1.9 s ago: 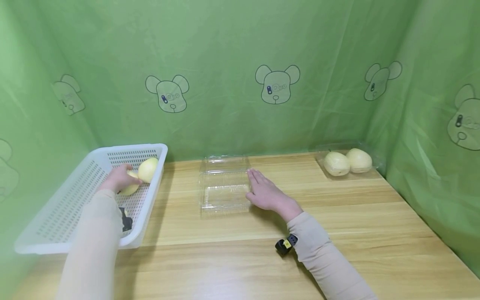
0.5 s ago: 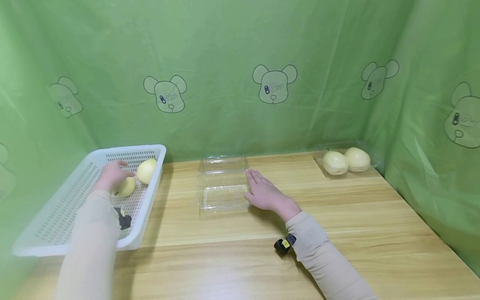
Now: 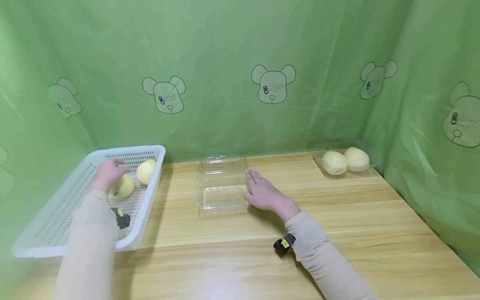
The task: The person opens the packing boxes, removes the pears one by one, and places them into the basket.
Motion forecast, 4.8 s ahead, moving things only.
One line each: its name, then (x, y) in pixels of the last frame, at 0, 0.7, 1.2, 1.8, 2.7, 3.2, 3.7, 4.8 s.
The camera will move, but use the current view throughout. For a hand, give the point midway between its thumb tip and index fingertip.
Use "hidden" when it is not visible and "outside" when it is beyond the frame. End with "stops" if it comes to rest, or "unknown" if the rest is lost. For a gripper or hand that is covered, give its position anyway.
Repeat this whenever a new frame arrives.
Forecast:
left hand: (140, 164) (127, 153) (117, 143) (117, 137) (136, 140) (164, 148) (197, 167) (209, 198)

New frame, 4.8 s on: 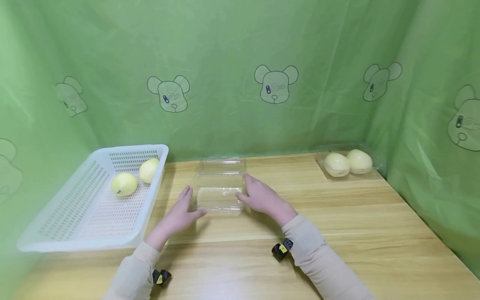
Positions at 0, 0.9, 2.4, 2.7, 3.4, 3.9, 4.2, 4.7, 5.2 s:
empty clear plastic box: (221, 186) (200, 186) (192, 187) stops
clear plastic box with two pears: (349, 163) (349, 163) (349, 163) (349, 163) (349, 163) (349, 163) (349, 162) (343, 163) (329, 167)
left hand: (211, 197) (191, 197) (221, 174) (244, 163) (278, 154) (284, 158) (290, 163) (288, 167) (287, 170)
right hand: (252, 182) (236, 193) (283, 152) (321, 139) (385, 144) (390, 156) (390, 156) (379, 158) (363, 163)

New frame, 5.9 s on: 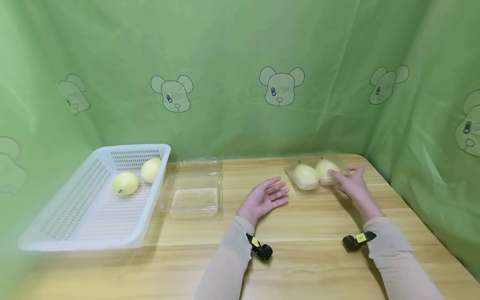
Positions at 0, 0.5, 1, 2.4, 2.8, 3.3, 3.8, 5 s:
clear plastic box with two pears: (316, 172) (303, 176) (291, 178) (274, 178) (273, 177) (273, 176) (274, 176) (276, 181)
left hand: (289, 177) (284, 177) (276, 174) (257, 175) stops
right hand: (349, 169) (335, 170) (324, 173) (308, 167) (286, 186) (277, 194) (277, 191) (278, 197)

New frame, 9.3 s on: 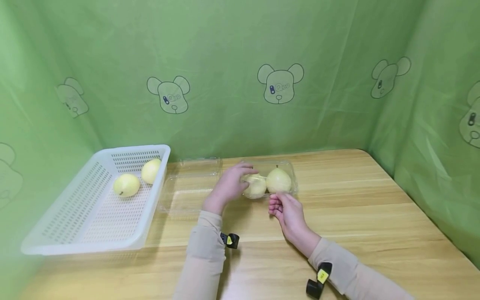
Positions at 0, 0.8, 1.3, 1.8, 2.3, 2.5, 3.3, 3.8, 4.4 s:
left hand: (265, 176) (267, 173) (266, 168) (259, 163) (256, 159) (255, 159) (249, 155) stops
right hand: (285, 194) (284, 194) (284, 196) (282, 196) (275, 199) (277, 193) (303, 169) (298, 175) (296, 182)

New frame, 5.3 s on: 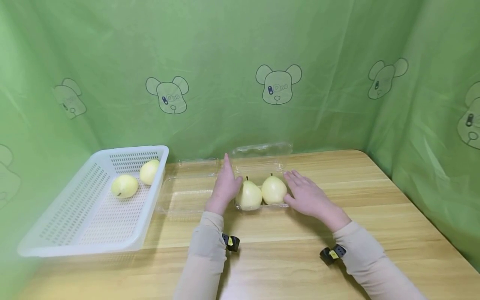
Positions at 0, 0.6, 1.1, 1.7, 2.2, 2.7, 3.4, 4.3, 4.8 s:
left hand: (245, 164) (244, 169) (245, 171) (244, 173) (245, 174) (245, 173) (255, 170) (267, 186) (269, 192)

